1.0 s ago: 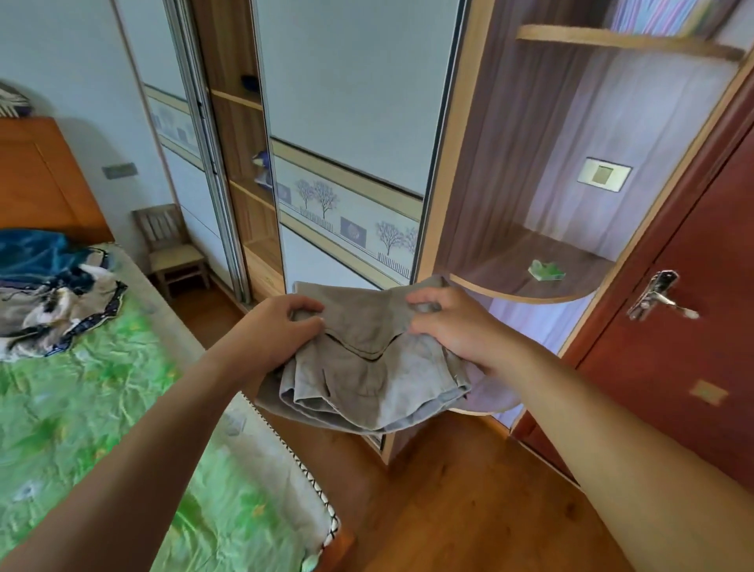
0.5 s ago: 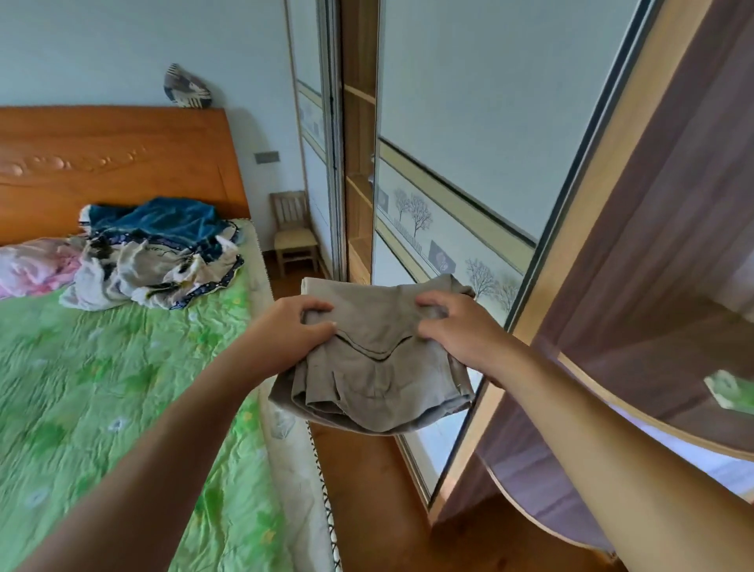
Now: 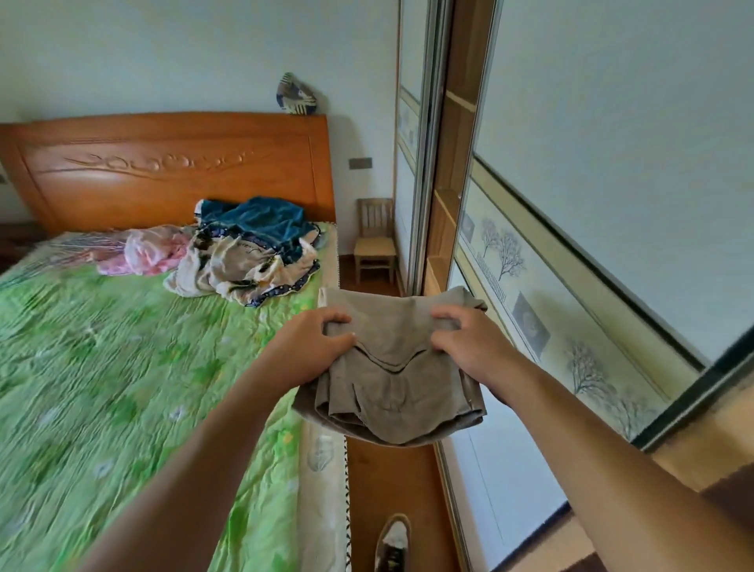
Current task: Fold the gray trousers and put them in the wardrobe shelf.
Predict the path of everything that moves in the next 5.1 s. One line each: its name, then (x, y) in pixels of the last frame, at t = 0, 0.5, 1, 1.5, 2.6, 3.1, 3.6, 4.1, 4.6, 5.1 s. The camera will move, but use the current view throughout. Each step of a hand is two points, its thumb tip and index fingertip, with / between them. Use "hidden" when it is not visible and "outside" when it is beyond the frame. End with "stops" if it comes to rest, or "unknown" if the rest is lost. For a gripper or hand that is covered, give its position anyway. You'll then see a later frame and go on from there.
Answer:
folded gray trousers: (391, 363) (376, 241) (373, 210) (366, 145) (468, 76) (495, 80) (534, 57) (603, 62) (606, 89) (617, 98)
left hand: (356, 334)/(354, 318) (354, 225)/(353, 220) (354, 195)/(353, 193) (354, 130)/(354, 131) (467, 57)/(473, 58) (498, 65)/(508, 60) (528, 45)/(540, 37) (588, 49)/(603, 42) (598, 71)/(607, 74) (610, 88)/(626, 89)
right hand: (432, 336)/(429, 305) (400, 224)/(401, 210) (394, 192)/(393, 184) (385, 130)/(383, 124) (493, 62)/(496, 52) (515, 66)/(523, 53) (551, 43)/(563, 29) (634, 42)/(642, 40) (629, 78)/(657, 73) (622, 87)/(651, 92)

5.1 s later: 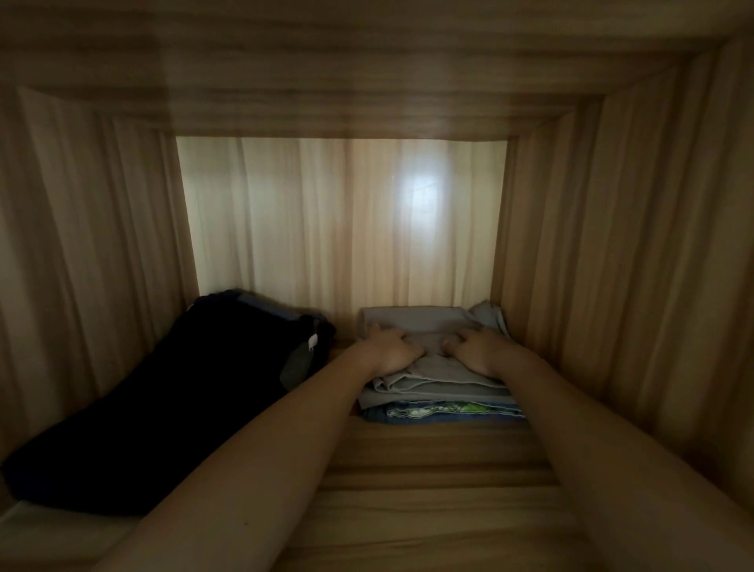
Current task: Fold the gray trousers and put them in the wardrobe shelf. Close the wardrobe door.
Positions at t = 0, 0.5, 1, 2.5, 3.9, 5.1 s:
folded gray trousers: (432, 350) (436, 357) (449, 364) (449, 364) hidden hidden
white sliding wardrobe door with tree pattern: hidden hidden hidden outside (380, 564) outside
left hand: (423, 344)/(402, 329) (418, 367)/(393, 348) outside/(304, 556) outside outside outside
right hand: (440, 336)/(455, 327) (459, 369)/(470, 351) outside/(417, 514) outside outside unknown

